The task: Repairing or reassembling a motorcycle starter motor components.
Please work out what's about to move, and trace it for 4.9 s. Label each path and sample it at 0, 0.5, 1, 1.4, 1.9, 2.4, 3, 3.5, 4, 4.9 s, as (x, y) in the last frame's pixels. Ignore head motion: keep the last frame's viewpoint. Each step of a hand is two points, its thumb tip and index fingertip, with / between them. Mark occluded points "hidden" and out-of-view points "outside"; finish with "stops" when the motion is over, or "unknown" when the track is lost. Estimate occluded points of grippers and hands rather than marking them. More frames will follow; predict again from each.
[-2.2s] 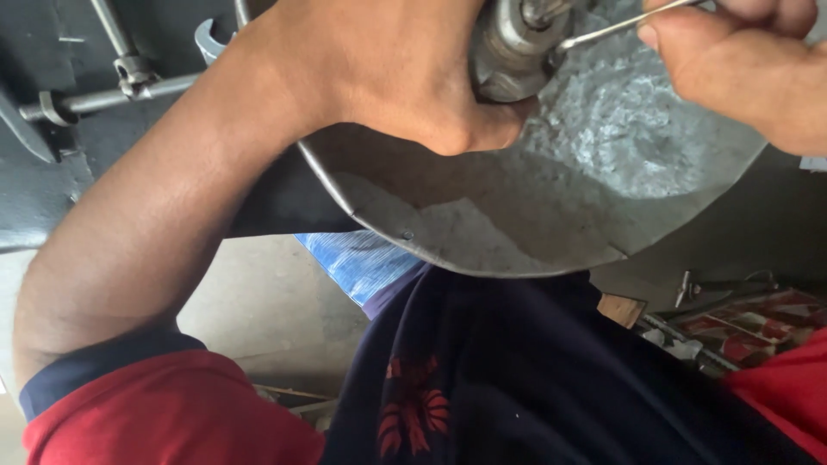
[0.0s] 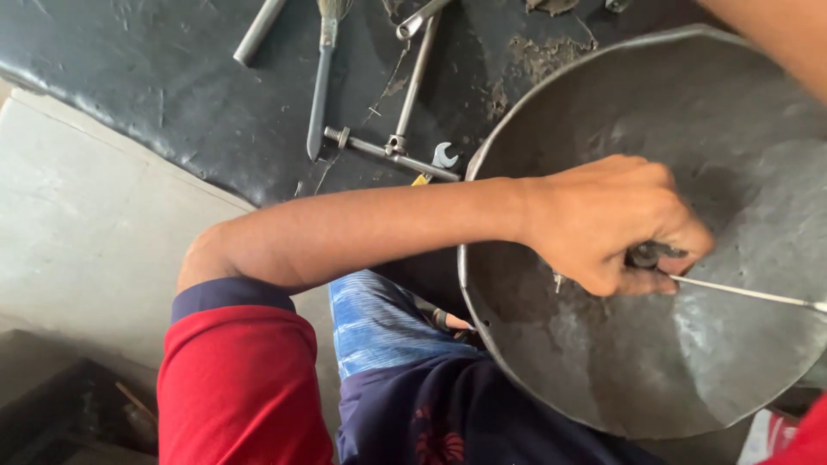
cylindrical metal starter motor: (646, 254) (644, 255) (654, 245) (685, 239) (671, 252) (673, 250) (666, 260) (679, 253) (663, 227) (665, 240)
small silver open-end spanner: (743, 292) (739, 287) (751, 276) (759, 263) (742, 275) (750, 283) (739, 301) (724, 288) (745, 261) (703, 287)
tubular steel socket wrench: hidden hidden outside outside outside (799, 299) (716, 285) (784, 273) (792, 247) (644, 282)
left hand: (665, 292)/(644, 256) (658, 290)/(636, 250) (671, 284)/(663, 258) (705, 277)/(703, 255) (690, 284)/(686, 264) (690, 286)/(690, 268) (690, 287)/(686, 267) (684, 289)/(690, 274) (639, 267)/(726, 209) (623, 280)/(730, 231)

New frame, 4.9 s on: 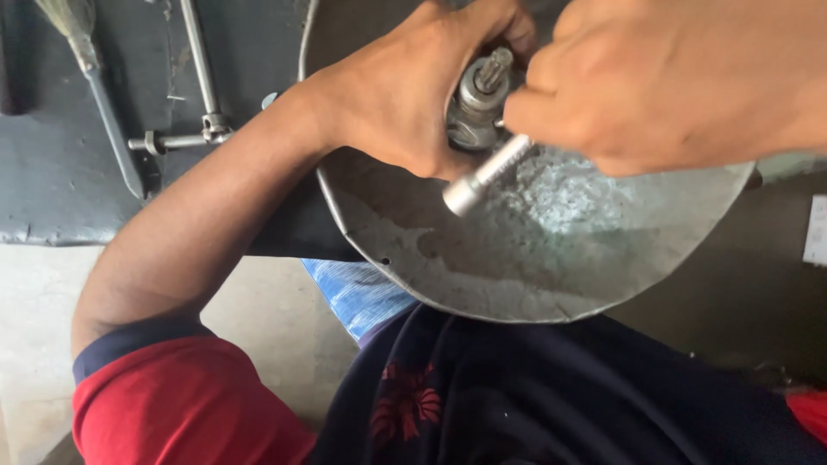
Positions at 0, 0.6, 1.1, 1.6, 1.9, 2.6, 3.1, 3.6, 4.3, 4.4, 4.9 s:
cylindrical metal starter motor: (477, 106) (498, 112) (503, 120) (495, 112) (482, 103) (492, 82) (499, 88) (505, 91) (507, 112) (510, 113) (503, 104)
small silver open-end spanner: (565, 127) (560, 151) (552, 151) (536, 136) (559, 142) (571, 133) (568, 127) (578, 129) (592, 124) (594, 125) (598, 120)
tubular steel socket wrench: (507, 155) (595, 118) (603, 116) (593, 96) (615, 72) (652, 191) (680, 131) (709, 138) (711, 116) (713, 113) (686, 103)
left hand: (473, 170)/(525, 56) (509, 160)/(530, 56) (511, 162)/(537, 85) (523, 156)/(545, 104) (518, 135)/(533, 113) (516, 115)/(534, 94) (530, 137)/(547, 101) (524, 129)/(580, 48) (548, 137)/(563, 104) (550, 132)/(567, 106) (547, 125)/(561, 104)
right hand: (584, 110)/(605, 97) (566, 161)/(561, 153) (567, 156)/(569, 152) (549, 143)/(555, 141) (614, 86)/(597, 99) (625, 210)/(606, 214) (615, 149)/(627, 153) (646, 140)/(667, 156) (650, 124)/(677, 130) (649, 121)/(675, 129) (656, 135)/(654, 135)

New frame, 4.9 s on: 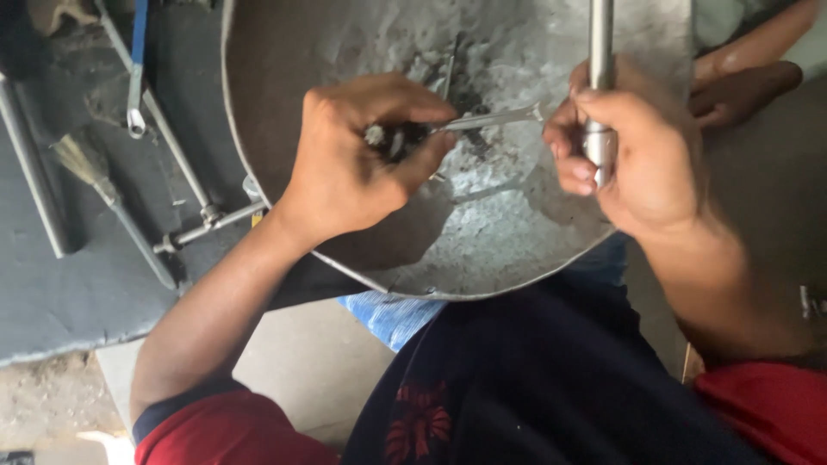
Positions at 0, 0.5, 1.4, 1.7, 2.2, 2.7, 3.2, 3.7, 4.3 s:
tubular steel socket wrench: (601, 58) (596, 178) (593, 178) (575, 189) (690, 129) (638, 155) (568, 176) (764, 99) (778, 107)
right hand: (583, 100)/(582, 101) (601, 204)/(562, 204) (586, 214)/(554, 213) (597, 209)/(563, 214) (682, 156)/(658, 152) (599, 206)/(575, 214) (604, 198)/(586, 198) (688, 141)/(664, 138) (690, 152)/(662, 150)

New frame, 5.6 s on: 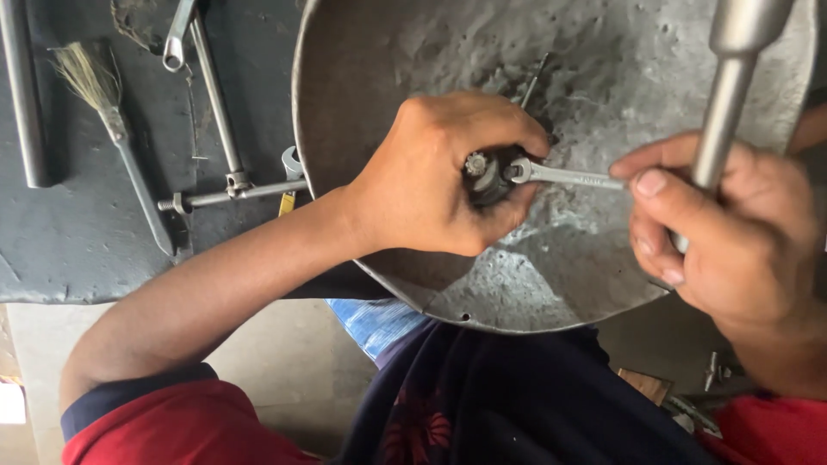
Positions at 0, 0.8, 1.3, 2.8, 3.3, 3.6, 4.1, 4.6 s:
cylindrical metal starter motor: (488, 177) (484, 176) (486, 179) (466, 158) (488, 185) (515, 158) (522, 183) (524, 185)
small silver open-end spanner: (575, 178) (556, 174) (560, 168) hidden hidden hidden (593, 217) (579, 196)
tubular steel socket wrench: (717, 129) (651, 148) (659, 136) hidden hidden (104, 79) stops
left hand: (526, 190)/(529, 158) (511, 194)/(503, 116) (508, 196)/(494, 134) (488, 208)/(476, 88) (493, 234)/(506, 102) (514, 241)/(526, 125) (536, 235)/(545, 145) (537, 225)/(544, 139)
right hand: (661, 184)/(634, 179) (584, 166)/(576, 166) (589, 154)/(583, 157) unknown

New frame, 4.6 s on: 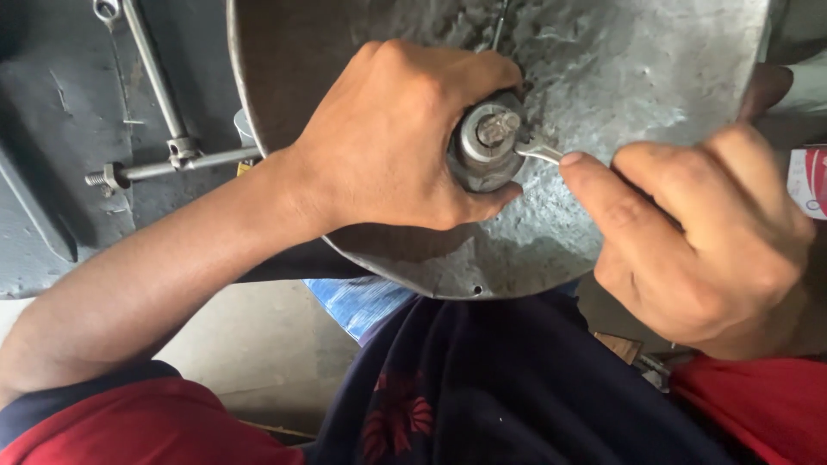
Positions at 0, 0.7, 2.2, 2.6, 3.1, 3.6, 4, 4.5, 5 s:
cylindrical metal starter motor: (488, 142) (495, 150) (483, 116) (491, 120) (494, 132) (485, 130) (484, 130) (479, 135) (485, 140)
small silver open-end spanner: (550, 154) (605, 85) hidden (645, 60) (653, 166) (667, 157) (679, 150) (695, 141) (609, 168)
left hand: (504, 189)/(511, 86) (489, 184)/(515, 87) (492, 182)/(494, 82) (500, 201)/(516, 75) (508, 215)/(528, 86) (498, 212)/(509, 97) (494, 220)/(510, 98) (489, 224)/(507, 85) (480, 226)/(515, 90)
right hand: (623, 174)/(582, 152) (642, 75)/(580, 105) (631, 113)/(587, 125) (681, 72)/(676, 55) (653, 123)/(644, 103) (516, 122)/(531, 106) (525, 116)/(530, 113) (661, 116)/(647, 82) (652, 177)/(655, 166)

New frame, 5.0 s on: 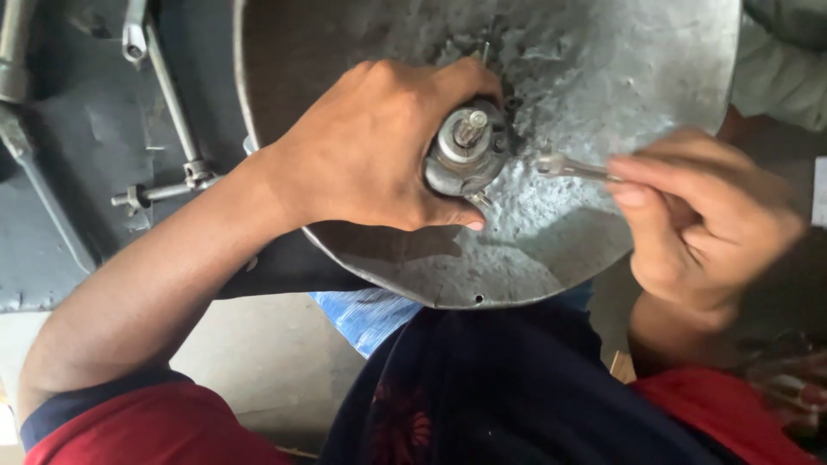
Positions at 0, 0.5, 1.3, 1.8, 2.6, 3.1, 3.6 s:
cylindrical metal starter motor: (467, 149) (468, 158) (473, 161) (479, 166) (483, 159) (480, 156) (472, 152)
small silver open-end spanner: (588, 171) (554, 159) (552, 189) (556, 172) (553, 140) (535, 141) (595, 134)
left hand: (468, 228)/(489, 102) (467, 231)/(494, 105) (483, 222)/(487, 102) (484, 205)/(489, 105) (483, 206)/(486, 104) (471, 202)/(472, 108) (472, 215)/(476, 97)
right hand: (628, 176)/(631, 167) (574, 166)/(580, 145) (559, 199)/(560, 181) (583, 177)/(577, 162) (567, 148)/(555, 129) (619, 140)/(614, 142) (590, 146)/(567, 107)

